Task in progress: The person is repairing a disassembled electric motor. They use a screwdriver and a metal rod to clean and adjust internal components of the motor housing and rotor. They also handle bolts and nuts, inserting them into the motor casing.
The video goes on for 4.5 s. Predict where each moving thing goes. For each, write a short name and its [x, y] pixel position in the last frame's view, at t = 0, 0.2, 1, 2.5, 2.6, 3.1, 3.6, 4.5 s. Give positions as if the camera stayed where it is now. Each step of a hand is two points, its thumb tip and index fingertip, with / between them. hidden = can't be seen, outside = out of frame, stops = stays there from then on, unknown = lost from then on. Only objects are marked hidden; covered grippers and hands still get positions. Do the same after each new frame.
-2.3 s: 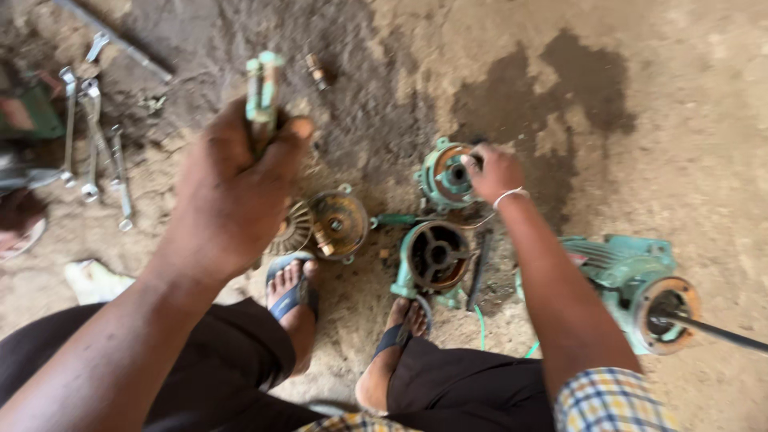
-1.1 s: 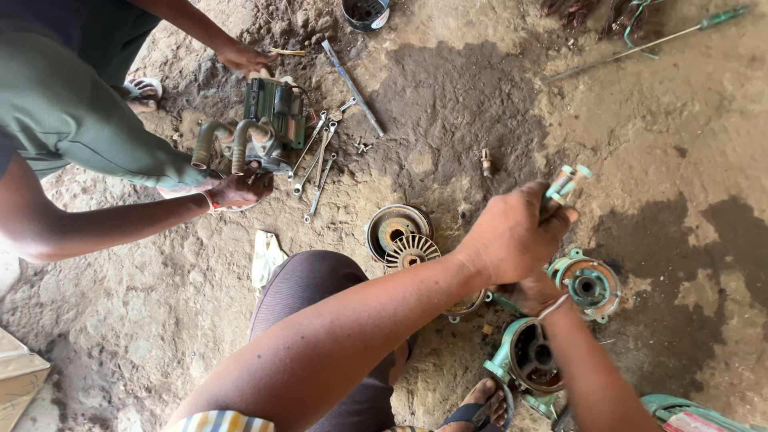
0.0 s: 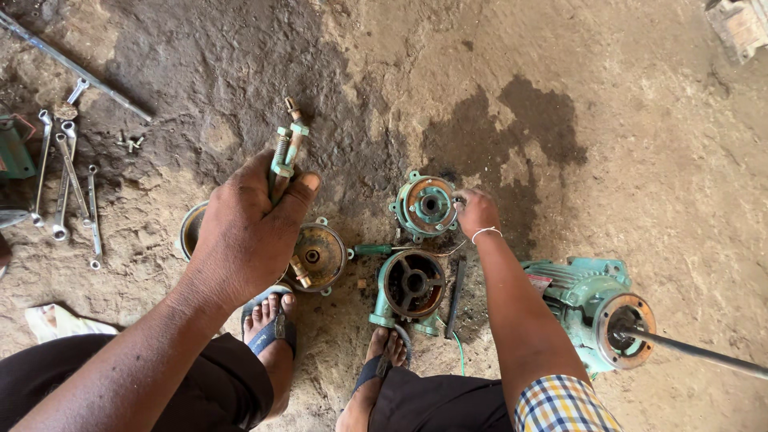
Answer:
bunch of long green bolts: [286, 156] [284, 158] [279, 162] [300, 179] [292, 178] [275, 180] [286, 178] [282, 177]
left hand: [311, 182]/[288, 198] [312, 184]/[286, 198] [305, 187]/[279, 202] [321, 205]/[302, 206] [314, 213]/[299, 211] [302, 202]/[276, 212] [312, 202]/[288, 213] [303, 207]/[288, 214]
right hand: [455, 204]/[455, 194] [451, 205]/[458, 199] [450, 206]/[462, 199] [460, 195]/[480, 195] [460, 193]/[458, 178] [455, 208]/[457, 199] stops

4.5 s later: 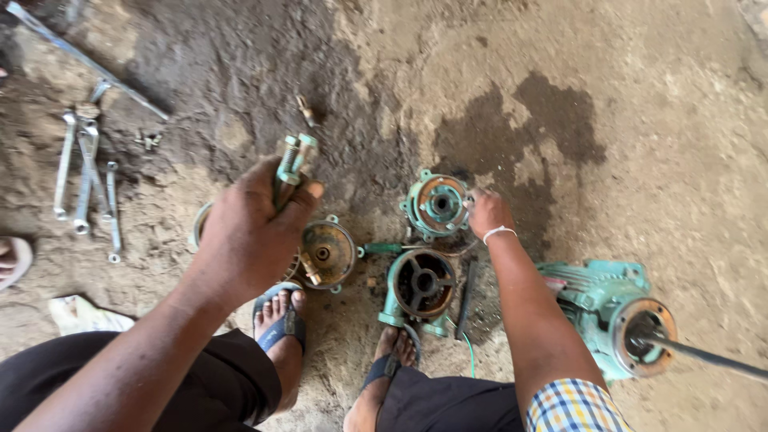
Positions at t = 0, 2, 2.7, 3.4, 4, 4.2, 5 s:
bunch of long green bolts: [292, 166] [273, 177] [270, 181] [261, 182] [278, 177] [271, 188] [278, 186]
long green bolt: [467, 206] hidden [451, 207] [463, 193] hidden hidden [438, 187]
left hand: [312, 195]/[297, 202] [300, 214]/[295, 212] [297, 198]/[280, 206] [290, 200]/[273, 209] [298, 201]/[282, 195] [301, 212]/[285, 209] [299, 206]/[279, 218]
right hand: [465, 202]/[466, 195] [455, 201]/[451, 189] [450, 201]/[463, 200] [463, 188]/[468, 191] [468, 190]/[479, 191] [443, 184]/[433, 163] [434, 190]/[432, 182]

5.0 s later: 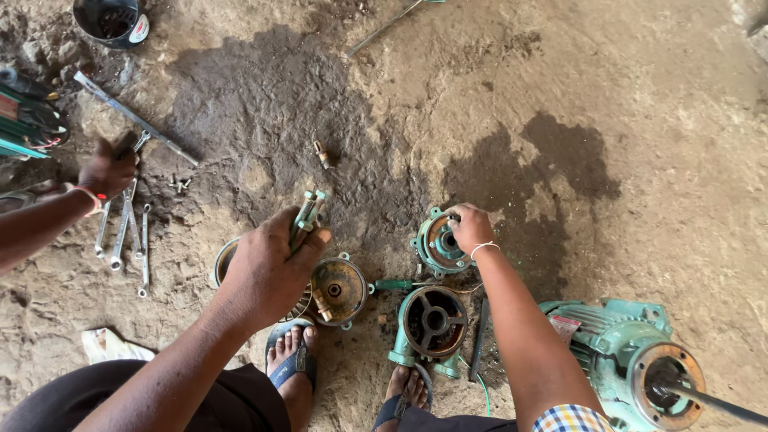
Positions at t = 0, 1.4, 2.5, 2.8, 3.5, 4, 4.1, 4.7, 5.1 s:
round green pump cover: [446, 241] [448, 241] [443, 237] [445, 234] [413, 212] [373, 207] [419, 220] stops
bunch of long green bolts: [305, 218] [309, 219] [307, 210] [304, 210] [321, 213] [289, 187] [296, 193] [266, 215] [269, 79]
long green bolt: [454, 218] hidden hidden hidden hidden hidden hidden hidden [488, 200]
left hand: [323, 236]/[305, 248] [320, 240]/[307, 246] [320, 236]/[301, 235] [320, 234]/[302, 226] [333, 236]/[317, 232] [313, 221]/[323, 216] [317, 222]/[314, 202] [306, 213]/[304, 202] [339, 104]/[318, 80]
right hand: [449, 221]/[447, 214] [450, 201]/[465, 212] [433, 242]/[452, 221] [422, 252]/[443, 221] [435, 183]/[434, 196] [435, 195]/[433, 186] [434, 211]/[430, 181] [333, 238]/[320, 206] [495, 182]/[485, 176]

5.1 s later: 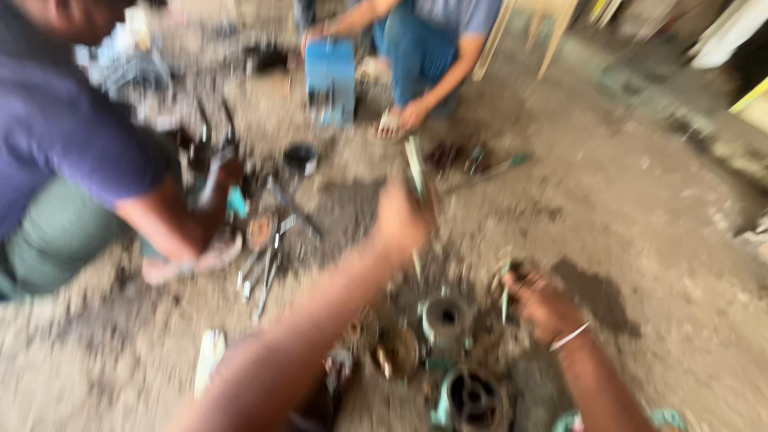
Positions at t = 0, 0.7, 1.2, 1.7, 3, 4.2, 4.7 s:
bunch of long green bolts: [416, 180] [351, 227] [379, 259] [383, 262] [384, 281] [414, 271] [408, 257]
long green bolt: [505, 290] [492, 315] [486, 341] [486, 342] [483, 345] hidden [469, 329]
long green bolt: hidden hidden hidden hidden hidden [440, 270] [458, 302]
left hand: [441, 194]/[435, 184] [349, 241]/[355, 236] [359, 268]/[362, 267] [361, 271]/[367, 264] [363, 296]/[372, 287] [422, 290]/[414, 275] [386, 266]/[399, 253]
right hand: [509, 276]/[504, 276] [501, 320]/[500, 315] [497, 338]/[496, 336] [498, 340]/[506, 343] [492, 336]/[500, 337] [439, 269]/[431, 284] [453, 304]/[453, 301]

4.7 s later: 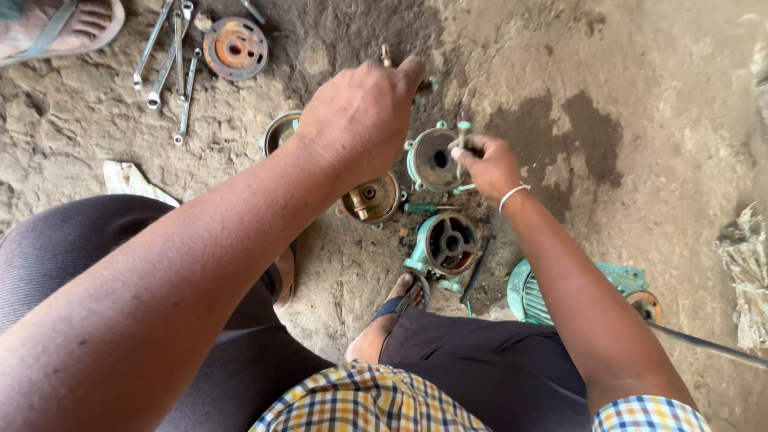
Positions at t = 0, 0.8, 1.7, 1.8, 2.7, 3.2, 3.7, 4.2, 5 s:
bunch of long green bolts: [424, 86] [412, 108] [405, 110] [405, 111] [407, 114] [399, 110] [397, 115] [405, 123] [402, 94]
long green bolt: [461, 150] [432, 182] [430, 186] [429, 186] [427, 188] [427, 181] [426, 186] [428, 180] [439, 183]
left hand: [384, 98]/[407, 74] [378, 116]/[395, 92] [367, 118]/[390, 95] [367, 117]/[390, 94] [370, 119]/[386, 101] [364, 124]/[369, 120] [357, 135]/[373, 124] [401, 143]/[385, 142] [420, 101]/[406, 97]
right hand: [455, 153]/[454, 147] [441, 182]/[441, 179] [435, 182]/[452, 184] [435, 181]/[449, 180] [443, 179]/[448, 175] [435, 178]/[450, 179] [432, 182]/[452, 182] [435, 168]/[449, 170] [505, 130]/[518, 121]

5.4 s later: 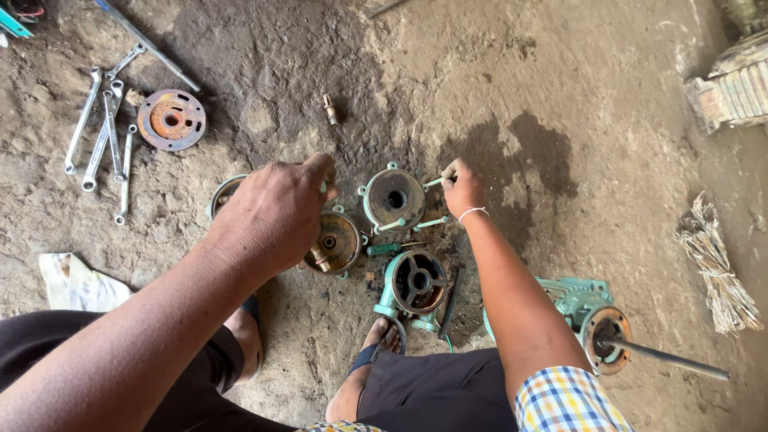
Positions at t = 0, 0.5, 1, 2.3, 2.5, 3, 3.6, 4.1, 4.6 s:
bunch of long green bolts: [323, 186] [324, 185] [321, 183] hidden hidden [323, 180] [318, 141] [172, 183] [164, 192]
long green bolt: hidden hidden hidden hidden hidden hidden [355, 174] [378, 146] [368, 179]
left hand: [321, 190]/[321, 178] [318, 195]/[317, 180] [318, 190]/[317, 177] [320, 184]/[307, 183] [317, 185]/[308, 180] [335, 190]/[310, 186] [339, 141]/[330, 134] [281, 129]/[276, 151] [263, 157]/[271, 159]
right hand: [445, 179]/[448, 175] [443, 181]/[443, 175] [442, 174]/[450, 159] [441, 173]/[465, 174] [444, 168]/[467, 178] [444, 169]/[468, 177] [353, 197]/[336, 181] [398, 145]/[398, 143] [380, 174]/[383, 175]

